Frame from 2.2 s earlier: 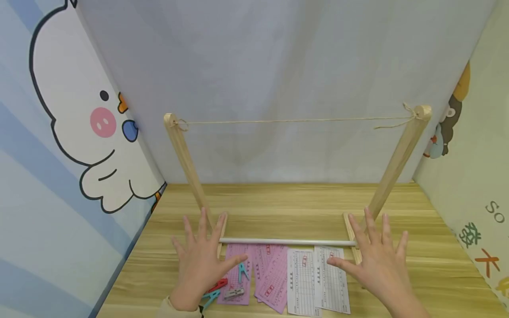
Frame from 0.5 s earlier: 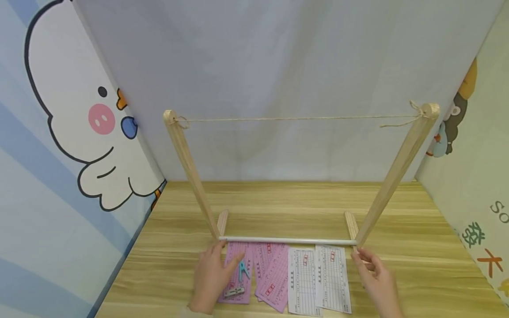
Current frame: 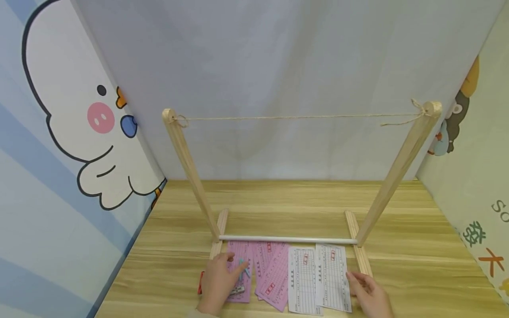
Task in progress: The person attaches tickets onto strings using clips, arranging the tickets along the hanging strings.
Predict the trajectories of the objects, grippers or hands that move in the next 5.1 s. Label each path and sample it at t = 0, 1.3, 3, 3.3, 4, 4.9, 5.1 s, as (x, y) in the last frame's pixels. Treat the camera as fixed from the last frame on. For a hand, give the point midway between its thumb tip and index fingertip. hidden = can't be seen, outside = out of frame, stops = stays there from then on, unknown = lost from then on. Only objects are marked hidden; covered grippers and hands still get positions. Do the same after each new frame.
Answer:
white paper ticket: (333, 277) (329, 277) hidden (341, 267) (347, 253) (356, 228) (357, 221)
light blue plastic clip: (246, 269) (242, 267) (245, 253) (251, 249) (263, 232) (294, 193) (301, 181)
left hand: (239, 253) (244, 268) (246, 249) (254, 243) (262, 220) (290, 189) (296, 179)
right hand: (341, 265) (334, 282) unknown

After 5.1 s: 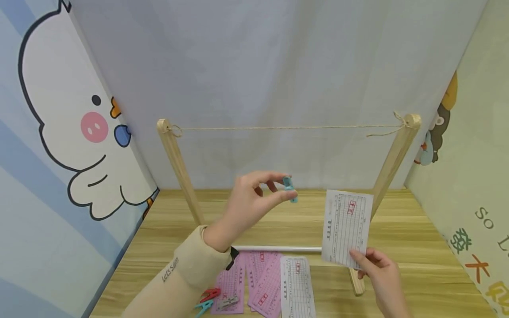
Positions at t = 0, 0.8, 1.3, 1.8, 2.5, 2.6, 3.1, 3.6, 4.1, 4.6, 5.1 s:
white paper ticket: (347, 229) (348, 206) (348, 191) (353, 183) (352, 178) (352, 177) (352, 175) (352, 174) (351, 170) (348, 167) (348, 167)
light blue plastic clip: (290, 189) (322, 148) (343, 118) (353, 110) (362, 122) stops
left hand: (287, 188) (320, 144) (340, 113) (353, 102) (361, 112) (362, 113) (361, 117) (360, 118) (345, 109) (311, 145) (286, 176)
right hand: (342, 246) (343, 225) (344, 211) (348, 203) (348, 196) (348, 195) (348, 193) (348, 193) (352, 198) (352, 207) (347, 222)

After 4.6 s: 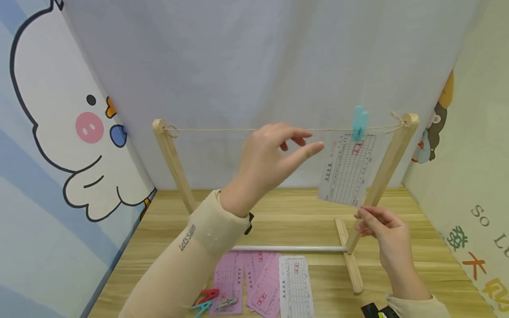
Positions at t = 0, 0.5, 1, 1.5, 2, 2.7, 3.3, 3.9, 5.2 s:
left hand: (309, 144) (285, 176) (270, 198) (254, 219) (239, 243) (221, 275) (212, 293) (211, 298) (225, 297)
right hand: (351, 207) (345, 221) (337, 236) (326, 249) (314, 261) (305, 274) (302, 280) (301, 281) (301, 285)

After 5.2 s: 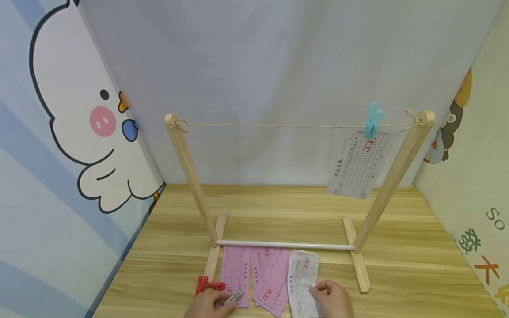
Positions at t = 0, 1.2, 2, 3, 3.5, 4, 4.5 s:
white paper ticket: (305, 284) (303, 275) (298, 273) (293, 263) (297, 252) (299, 240) (301, 221)
silver metal clip: (234, 298) (239, 285) (243, 267) (264, 239) (269, 223) (276, 206) (282, 179)
left hand: (231, 291) (236, 272) (242, 249) (259, 233) (265, 215) (272, 197) (279, 170)
right hand: (306, 282) (309, 273) (305, 271) (300, 262) (303, 253) (306, 242) (308, 227)

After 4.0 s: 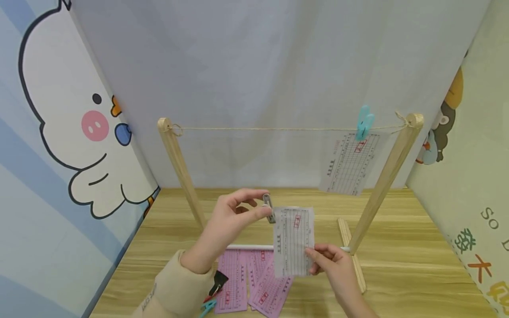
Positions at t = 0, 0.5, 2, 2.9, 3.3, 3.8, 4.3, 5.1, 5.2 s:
white paper ticket: (293, 242) (295, 224) (300, 182) (303, 175) (305, 175) (306, 174) (304, 173) (303, 171) (304, 169)
silver metal clip: (269, 208) (274, 181) (298, 118) (308, 121) (309, 123) (306, 126) (306, 130) (306, 128) (306, 126)
left hand: (266, 200) (272, 172) (298, 108) (308, 110) (310, 112) (307, 116) (307, 121) stops
right hand: (301, 245) (303, 229) (308, 193) (312, 186) (313, 185) stops

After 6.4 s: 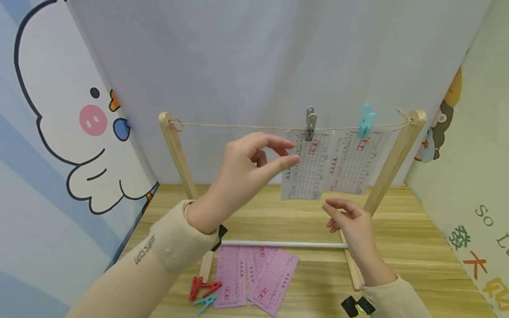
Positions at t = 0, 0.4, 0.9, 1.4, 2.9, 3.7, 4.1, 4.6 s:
left hand: (290, 156) (281, 173) (268, 188) (256, 200) (226, 235) (215, 261) (210, 279) (213, 280)
right hand: (318, 202) (312, 210) (308, 217) (305, 224) (296, 245) (291, 260) (287, 264) (283, 263)

